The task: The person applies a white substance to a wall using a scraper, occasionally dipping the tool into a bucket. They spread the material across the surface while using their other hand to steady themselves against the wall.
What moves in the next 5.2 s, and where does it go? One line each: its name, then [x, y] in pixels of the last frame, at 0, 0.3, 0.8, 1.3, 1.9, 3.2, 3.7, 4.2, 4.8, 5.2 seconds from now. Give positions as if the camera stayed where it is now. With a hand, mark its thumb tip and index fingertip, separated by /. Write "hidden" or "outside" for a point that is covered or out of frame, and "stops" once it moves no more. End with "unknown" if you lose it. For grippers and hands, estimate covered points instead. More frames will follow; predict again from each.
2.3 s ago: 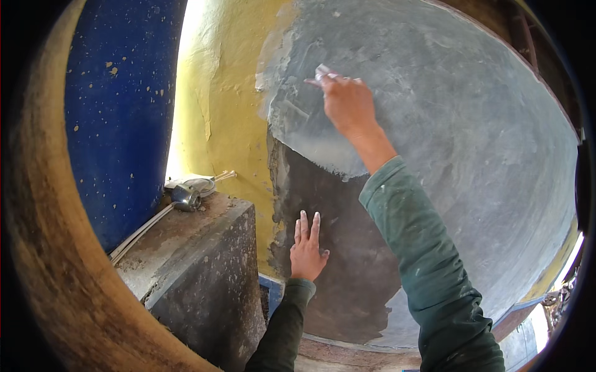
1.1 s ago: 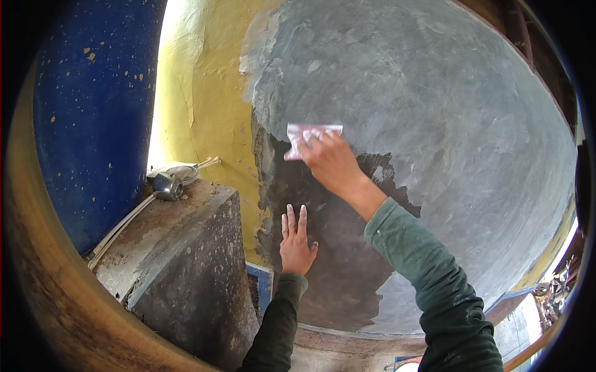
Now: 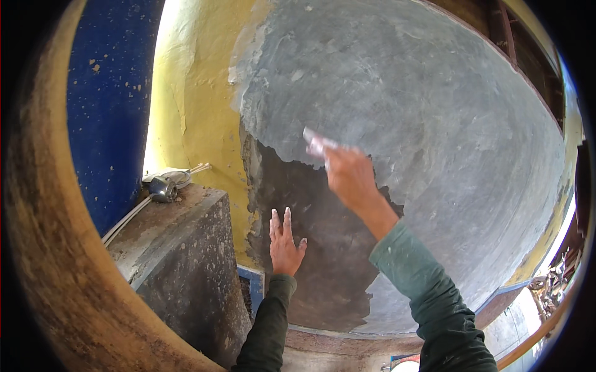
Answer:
red plastic scraper: [318, 144] [304, 169] [325, 178] [233, 124] [286, 142] [272, 127] [235, 134] [279, 123] [243, 121] [271, 88]
left hand: [304, 242]/[288, 209] [312, 245]/[295, 214] [309, 248]/[293, 215] [306, 252]/[293, 217] stops
right hand: [329, 165]/[318, 151] [311, 179]/[302, 166] [333, 193]/[324, 181] [240, 128]/[234, 129] [294, 133]/[294, 136] [280, 130]/[286, 134] [243, 136]/[247, 136] [293, 130]/[279, 133] [241, 134]/[241, 135] [291, 82]/[285, 84]

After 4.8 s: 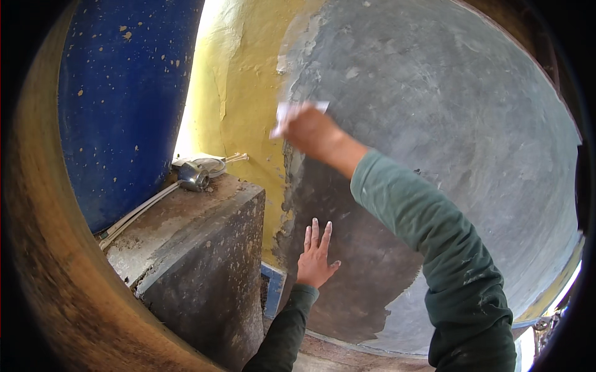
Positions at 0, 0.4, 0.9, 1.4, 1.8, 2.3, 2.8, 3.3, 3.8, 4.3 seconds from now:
red plastic scraper: [293, 115] [328, 86] [437, 187] [436, 261] [409, 268] [384, 299] outside outside hidden hidden
left hand: [337, 263]/[330, 224] [339, 263]/[332, 223] [337, 261]/[330, 224] [355, 251]/[346, 218] [362, 251]/[356, 213] [362, 249]/[355, 214] [363, 243]/[354, 213] [361, 268]/[356, 244] unknown
right hand: [290, 130]/[289, 130] [350, 83]/[343, 83] [443, 201]/[437, 192] [437, 280]/[436, 267] [409, 283]/[418, 266] [381, 314]/[388, 305] outside outside unknown

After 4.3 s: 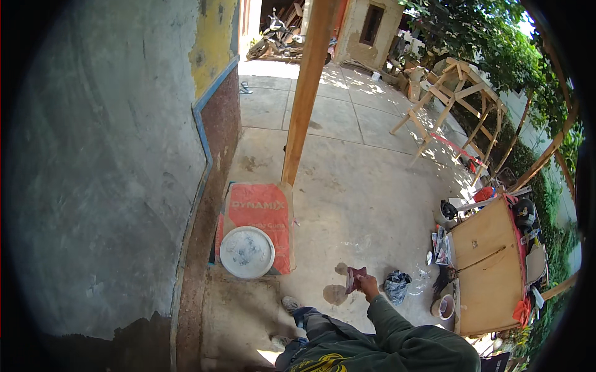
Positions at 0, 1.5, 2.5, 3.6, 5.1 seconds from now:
red plastic scraper: [355, 279] [242, 240] [242, 242] [237, 241] [247, 281]
right hand: [356, 275]/[355, 277] [248, 243]/[240, 242] [249, 243]/[244, 244] [243, 238]/[239, 240] [258, 275]/[255, 277]

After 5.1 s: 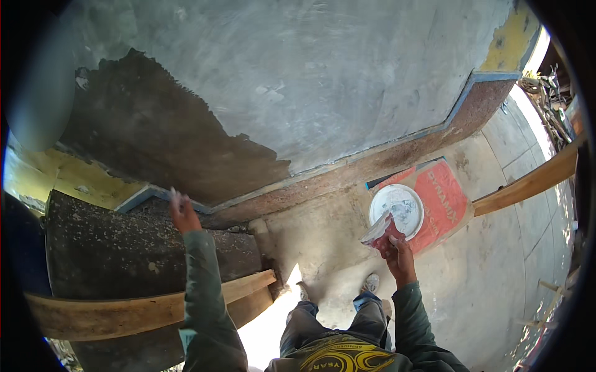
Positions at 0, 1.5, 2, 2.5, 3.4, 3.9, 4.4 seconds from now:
red plastic scraper: [382, 233] [284, 190] [282, 186] [275, 174] [271, 198] [267, 193] [265, 184]
right hand: [393, 241]/[390, 239] [287, 192]/[288, 188] [286, 187]/[288, 185] [276, 174]/[278, 170] [273, 202]/[274, 197] [270, 196]/[271, 192] [268, 184]/[270, 182]

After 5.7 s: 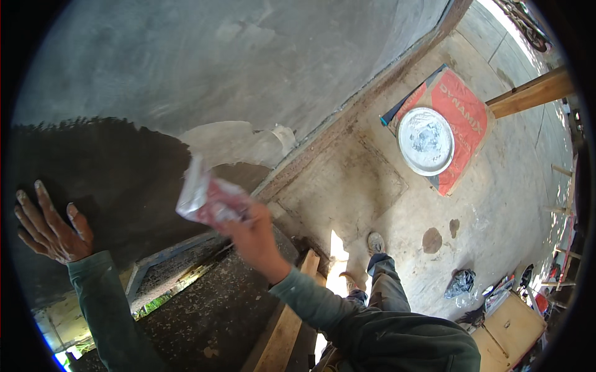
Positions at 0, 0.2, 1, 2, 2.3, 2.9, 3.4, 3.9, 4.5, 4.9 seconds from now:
red plastic scraper: [210, 199] [299, 170] [296, 152] [316, 156] [311, 157] [310, 151] [284, 145] [327, 144] [270, 134] [277, 137]
left hand: [75, 201]/[45, 173] [52, 208]/[29, 193] [52, 211]/[28, 195] [117, 168]/[101, 138] [97, 174]/[79, 145] [94, 184]/[74, 159] [103, 179]/[84, 147] [103, 184]/[83, 150] [109, 178]/[94, 146] [114, 177]/[98, 144]
right hand: [234, 203]/[230, 181] [303, 173]/[300, 165] [302, 152]/[301, 147] [322, 157]/[320, 148] [318, 153]/[318, 153] [316, 150]/[315, 144] [289, 157]/[288, 141] [328, 147]/[326, 140] [273, 153]/[272, 130] [275, 151]/[279, 128]

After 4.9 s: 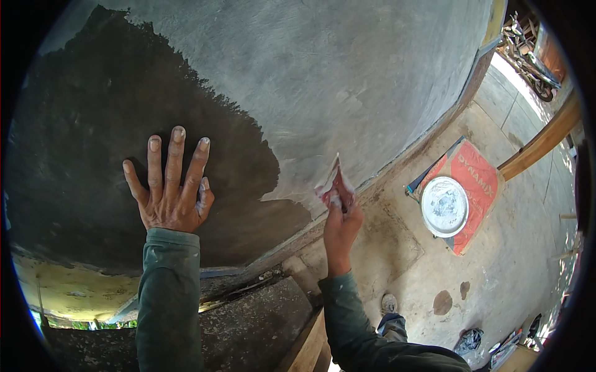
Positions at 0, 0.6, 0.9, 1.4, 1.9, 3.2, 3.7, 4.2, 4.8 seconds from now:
red plastic scraper: [336, 186] [341, 189] [303, 217] [315, 234] [315, 234] [289, 149] [347, 222] [319, 231] [318, 225]
right hand: [332, 197]/[339, 179] [331, 201]/[336, 180] [313, 226]/[312, 213] [320, 236]/[320, 233] [318, 234]/[318, 232] [265, 162]/[275, 158] [349, 224]/[349, 220] [322, 231]/[324, 228] [320, 227]/[321, 221]

